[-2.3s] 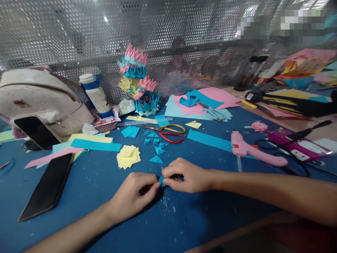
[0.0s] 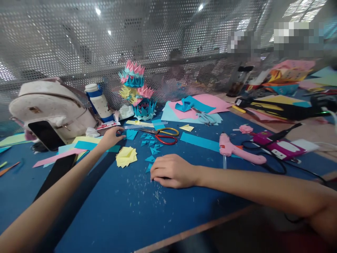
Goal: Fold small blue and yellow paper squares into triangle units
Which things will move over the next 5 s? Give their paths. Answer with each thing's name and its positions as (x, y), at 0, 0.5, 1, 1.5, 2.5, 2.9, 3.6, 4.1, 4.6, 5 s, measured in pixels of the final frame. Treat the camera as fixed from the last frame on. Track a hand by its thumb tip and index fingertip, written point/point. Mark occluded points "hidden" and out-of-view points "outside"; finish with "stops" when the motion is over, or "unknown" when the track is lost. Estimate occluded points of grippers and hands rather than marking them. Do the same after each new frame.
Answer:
small blue paper square: (131, 134) (131, 134) (154, 177) (154, 188) (153, 188) (154, 183) (153, 186) (153, 192) stops
left hand: (127, 132)/(126, 128) (127, 129)/(125, 125) (146, 165)/(145, 169) (144, 184)/(153, 185) (145, 203)/(154, 196) (148, 195)/(155, 186) (147, 175)/(145, 181) (144, 187)/(154, 187) (144, 180)/(147, 182) (141, 187)/(150, 189)
right hand: (154, 180)/(153, 180) (154, 178)/(154, 179) (157, 159)/(163, 165) (157, 186)/(155, 183) (150, 196)/(142, 182) (161, 181)/(177, 181) (155, 185)/(167, 183) (159, 183)/(154, 185) (156, 181)/(163, 182) (159, 186)/(155, 187)

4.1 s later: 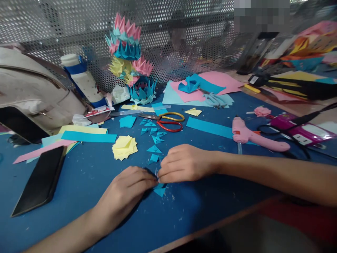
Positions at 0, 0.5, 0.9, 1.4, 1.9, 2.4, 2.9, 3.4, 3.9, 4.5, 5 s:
small blue paper square: (160, 188) (157, 185) (157, 187) (156, 187) (156, 187) (154, 185) (156, 188) (156, 185) (158, 177) (155, 184) (157, 184)
left hand: (150, 185)/(161, 184) (148, 177)/(152, 178) (146, 187)/(157, 186) (151, 189)/(154, 187) (153, 189)/(153, 187) (150, 211)/(159, 198) (153, 223)/(158, 203) (150, 211)/(160, 196) (151, 181)/(150, 175) (146, 174)/(151, 178) (143, 191)/(153, 182)
right hand: (167, 180)/(161, 180) (163, 177)/(170, 177) (167, 183)/(162, 184) (169, 187)/(164, 187) (168, 188)/(164, 188) (167, 195)/(160, 187) (153, 197)/(144, 181) (172, 186)/(187, 183) (158, 173)/(168, 174) (162, 181)/(158, 179) (164, 190)/(160, 184)

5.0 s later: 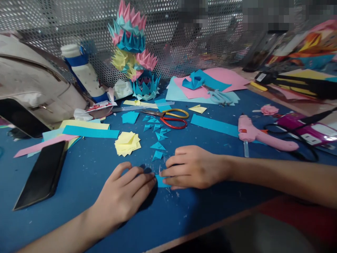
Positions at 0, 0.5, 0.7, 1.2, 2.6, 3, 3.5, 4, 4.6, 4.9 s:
small blue paper square: (162, 181) (162, 181) (161, 180) (161, 181) (159, 175) (160, 177) (160, 176) (160, 177) (161, 175) (156, 178)
left hand: (149, 188)/(158, 179) (153, 194)/(160, 185) (154, 199)/(160, 187) (151, 199)/(160, 188) (150, 169)/(152, 170) (148, 185)/(160, 179) (146, 192)/(160, 181) (146, 184)/(158, 180) (155, 195)/(164, 181) (155, 211)/(162, 188)
right hand: (170, 188)/(165, 181) (171, 189)/(165, 181) (169, 194)/(162, 180) (173, 185)/(181, 182) (163, 168)/(165, 168) (169, 177)/(162, 175) (168, 182)/(162, 175) (168, 180)/(164, 176) (168, 181)/(165, 174) (162, 187)/(152, 175)

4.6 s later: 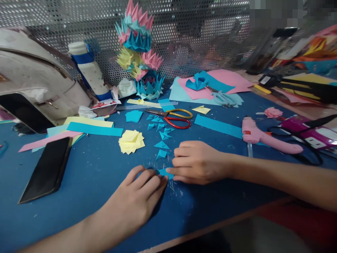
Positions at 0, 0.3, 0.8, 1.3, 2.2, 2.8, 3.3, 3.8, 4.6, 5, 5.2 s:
left hand: (160, 192)/(168, 180) (161, 208)/(166, 186) (154, 197)/(165, 180) (160, 180)/(159, 172) (153, 188)/(160, 180) (151, 183)/(156, 177) (155, 185)/(160, 179) (158, 198)/(169, 181) (158, 188)/(166, 179) (159, 185)/(165, 180) (158, 183)/(166, 177)
right hand: (173, 180)/(170, 172) (167, 185)/(156, 173) (175, 169)/(185, 173) (170, 185)/(169, 169) (171, 184)/(169, 180) unknown

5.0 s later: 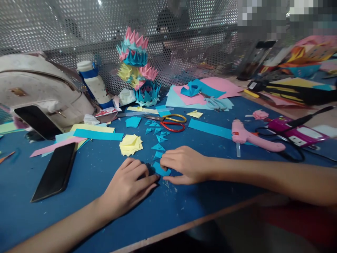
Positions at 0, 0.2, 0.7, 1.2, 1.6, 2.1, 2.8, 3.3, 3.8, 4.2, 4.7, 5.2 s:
small blue paper square: (162, 169) (159, 167) (160, 166) (161, 169) (162, 169) (162, 170) (169, 171) (172, 179) stops
left hand: (155, 182)/(161, 177) (154, 180)/(162, 175) (154, 180)/(162, 174) (152, 178)/(161, 174) (151, 174)/(160, 171) (151, 177)/(160, 173) (163, 199)/(172, 177) (165, 203)/(169, 185) (168, 211)/(172, 183) (167, 205)/(172, 183) (166, 202)/(172, 180) (167, 203)/(172, 177)
right hand: (163, 179)/(166, 171) (164, 171)/(167, 170) (164, 175)/(170, 173) (164, 179)/(172, 176) (165, 180)/(172, 176) (166, 180)/(171, 178) (173, 170)/(176, 168) (172, 169)/(182, 171) (174, 170)/(174, 170) (176, 172)/(172, 173) stops

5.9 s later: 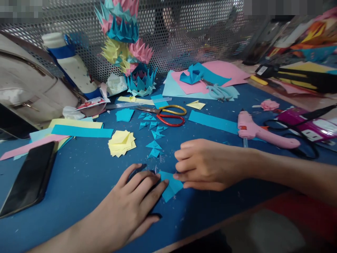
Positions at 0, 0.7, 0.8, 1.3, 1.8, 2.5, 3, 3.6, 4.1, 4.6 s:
left hand: (163, 215)/(171, 183) (164, 208)/(171, 185) (164, 212)/(170, 187) (159, 204)/(169, 186) (160, 203)/(168, 183) (160, 203)/(170, 181) (159, 202)/(170, 180) (161, 205)/(172, 181) (164, 208)/(174, 180) (163, 207)/(174, 178)
right hand: (183, 187)/(184, 181) (182, 187)/(182, 182) (181, 179)/(181, 176) (172, 173)/(169, 173) (172, 170)/(172, 166) (175, 177)/(170, 179) (176, 180)/(169, 182) (175, 179)/(169, 180) (175, 180)/(168, 179) (178, 179)/(168, 176)

